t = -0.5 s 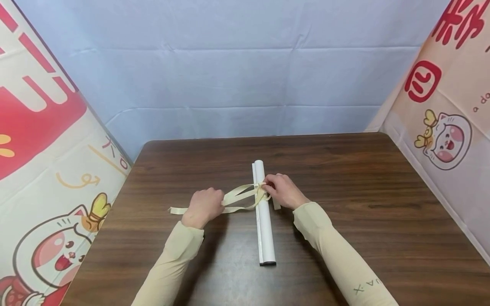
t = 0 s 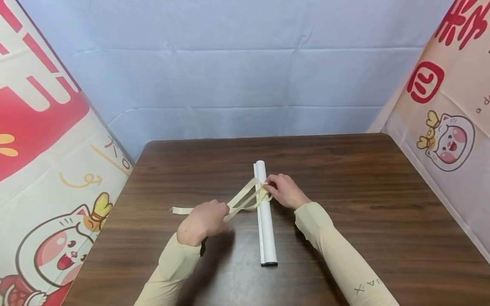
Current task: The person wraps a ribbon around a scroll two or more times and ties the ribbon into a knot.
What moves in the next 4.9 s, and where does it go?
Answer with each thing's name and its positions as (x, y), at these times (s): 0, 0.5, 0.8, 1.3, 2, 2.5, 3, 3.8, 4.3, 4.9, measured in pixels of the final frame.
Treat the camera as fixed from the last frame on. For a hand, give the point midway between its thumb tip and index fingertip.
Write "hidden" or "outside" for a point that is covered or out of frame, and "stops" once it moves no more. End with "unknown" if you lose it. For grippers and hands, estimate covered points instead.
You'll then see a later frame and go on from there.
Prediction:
left hand: (229, 226) (245, 250) (254, 266) (271, 278) (298, 305) outside unknown

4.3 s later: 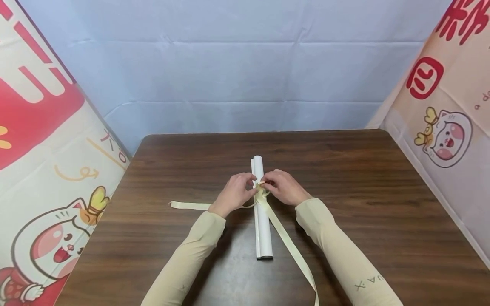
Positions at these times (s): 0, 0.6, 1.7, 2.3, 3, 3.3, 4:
right hand: (266, 186) (266, 187) (272, 205) (282, 204) (272, 195) (271, 192) (271, 186)

